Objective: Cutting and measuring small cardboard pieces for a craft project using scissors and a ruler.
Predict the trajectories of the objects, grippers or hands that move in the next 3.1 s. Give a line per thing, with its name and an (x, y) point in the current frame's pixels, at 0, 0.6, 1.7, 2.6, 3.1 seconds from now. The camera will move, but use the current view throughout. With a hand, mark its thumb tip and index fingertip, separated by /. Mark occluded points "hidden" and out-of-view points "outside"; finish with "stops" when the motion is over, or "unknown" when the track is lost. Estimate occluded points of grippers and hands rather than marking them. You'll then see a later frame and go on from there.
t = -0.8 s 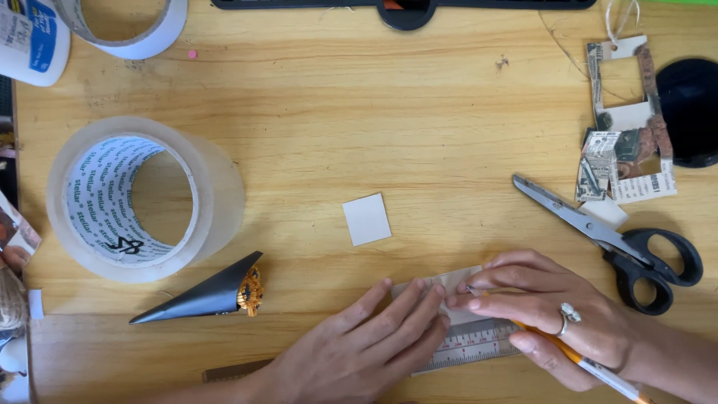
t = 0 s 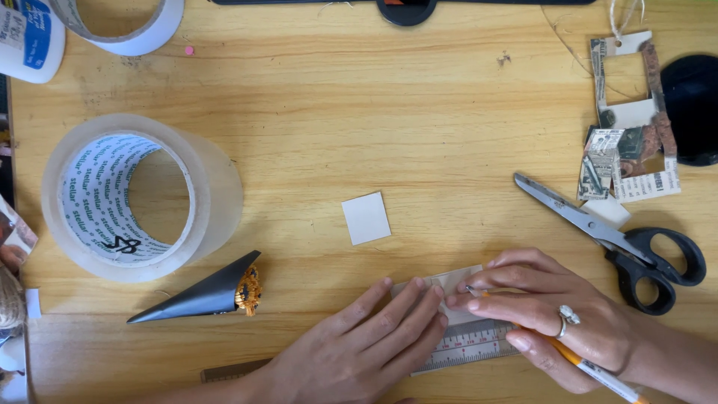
orange pencil with white label: (581, 361) (583, 365) (624, 321) (668, 306) (546, 227)
left hand: (427, 388)/(441, 323) (422, 389)/(447, 320) (427, 388)/(447, 316) (426, 393)/(446, 318) (417, 371)/(426, 314)
right hand: (513, 334)/(473, 306) (511, 334)/(474, 309) (493, 295)/(562, 315) (547, 286)/(617, 307) (579, 278)/(594, 244)

